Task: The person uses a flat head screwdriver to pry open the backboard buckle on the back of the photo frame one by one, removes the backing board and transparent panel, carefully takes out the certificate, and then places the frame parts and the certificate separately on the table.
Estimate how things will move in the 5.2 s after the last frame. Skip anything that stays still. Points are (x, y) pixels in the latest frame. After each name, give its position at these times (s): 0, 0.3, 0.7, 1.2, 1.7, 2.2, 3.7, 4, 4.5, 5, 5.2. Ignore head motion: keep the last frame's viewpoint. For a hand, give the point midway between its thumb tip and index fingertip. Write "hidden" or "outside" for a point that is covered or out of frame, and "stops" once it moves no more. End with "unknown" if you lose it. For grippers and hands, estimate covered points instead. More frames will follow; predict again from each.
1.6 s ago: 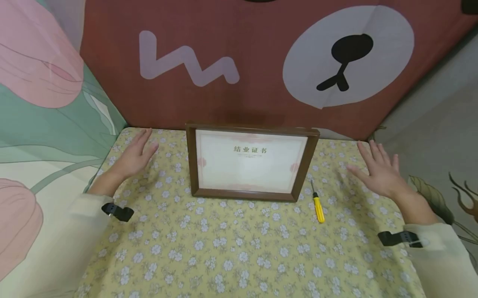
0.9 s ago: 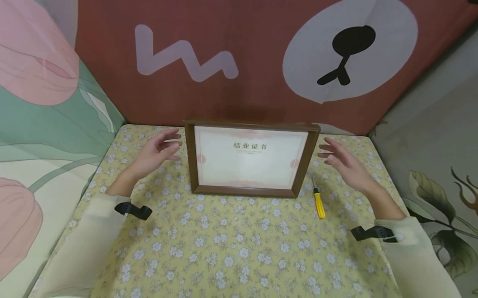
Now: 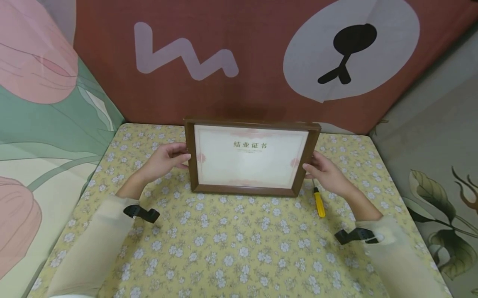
wooden photo frame with certificate: (249, 158) (249, 158) (250, 157) (252, 149) (254, 146) (253, 157) (248, 173) (244, 180) (242, 187) stops
left hand: (192, 151) (192, 152) (192, 148) (191, 142) (187, 132) (190, 141) (194, 168) (193, 175) (194, 180) stops
right hand: (305, 155) (304, 155) (307, 153) (316, 144) (323, 137) (310, 149) (304, 162) (298, 170) (294, 179) stops

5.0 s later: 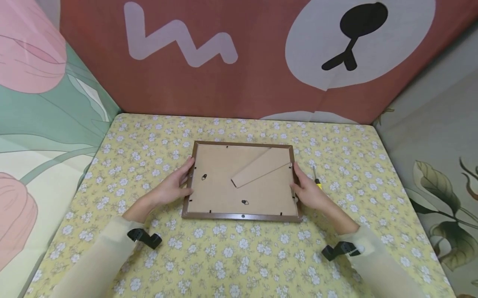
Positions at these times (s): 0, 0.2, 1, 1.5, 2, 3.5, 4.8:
yellow-handled flat head screwdriver: (318, 184) (318, 184) (318, 184) (318, 184) (314, 186) (317, 166) (247, 152)
left hand: (194, 175) (195, 175) (194, 167) (187, 166) (188, 172) (191, 177) (192, 176)
right hand: (296, 171) (295, 171) (295, 171) (311, 170) (320, 182) (327, 171) (259, 157)

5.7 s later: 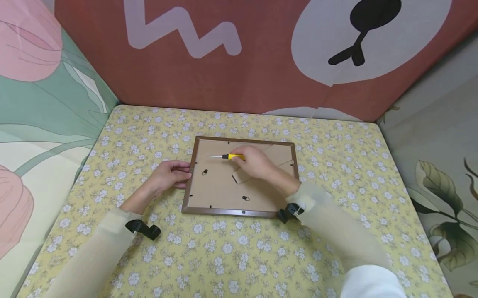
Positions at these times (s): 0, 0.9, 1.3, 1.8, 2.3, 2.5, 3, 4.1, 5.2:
yellow-handled flat head screwdriver: (232, 156) (219, 162) (218, 161) (217, 158) (216, 157) (214, 156) (205, 152) hidden (195, 147)
right hand: (232, 158) (221, 163) (219, 162) (216, 159) (214, 158) (212, 158) (202, 155) (189, 152) (194, 151)

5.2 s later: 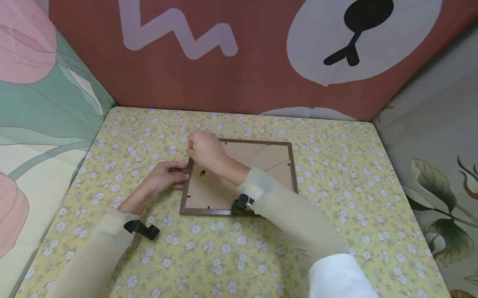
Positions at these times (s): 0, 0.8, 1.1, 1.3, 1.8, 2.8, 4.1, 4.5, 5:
yellow-handled flat head screwdriver: (192, 148) (213, 162) (219, 170) (222, 179) (218, 192) (215, 191) (214, 190) (206, 187) (203, 185)
right hand: (191, 152) (213, 163) (218, 171) (221, 181) (217, 194) (214, 194) (212, 193) (203, 190) (186, 190)

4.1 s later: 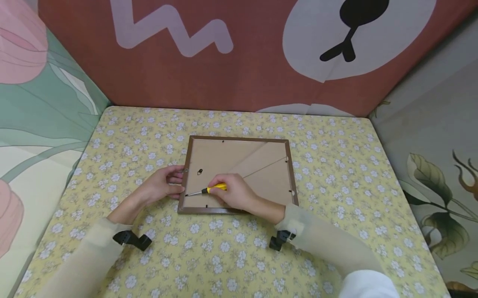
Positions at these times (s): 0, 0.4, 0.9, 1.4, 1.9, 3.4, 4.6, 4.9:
yellow-handled flat head screwdriver: (211, 189) (205, 186) (201, 184) (198, 182) (195, 180) (288, 157) (323, 168) (322, 172)
right hand: (210, 192) (201, 189) (184, 189) (177, 191) (190, 186) (288, 157) (324, 169) (313, 157)

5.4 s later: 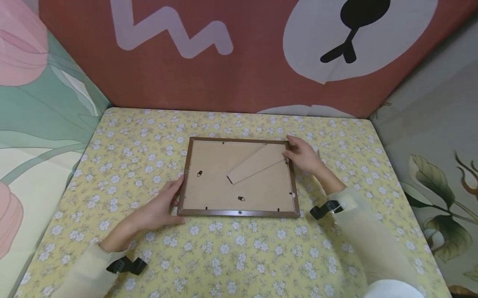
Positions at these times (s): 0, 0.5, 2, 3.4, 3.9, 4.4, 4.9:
wooden photo frame with certificate: (239, 176) (239, 173) (236, 166) (238, 166) (240, 166) stops
left hand: (186, 197) (183, 188) (188, 167) (202, 156) (204, 157) (207, 153) (207, 154)
right hand: (288, 143) (289, 146) (286, 162) (279, 173) (280, 168) stops

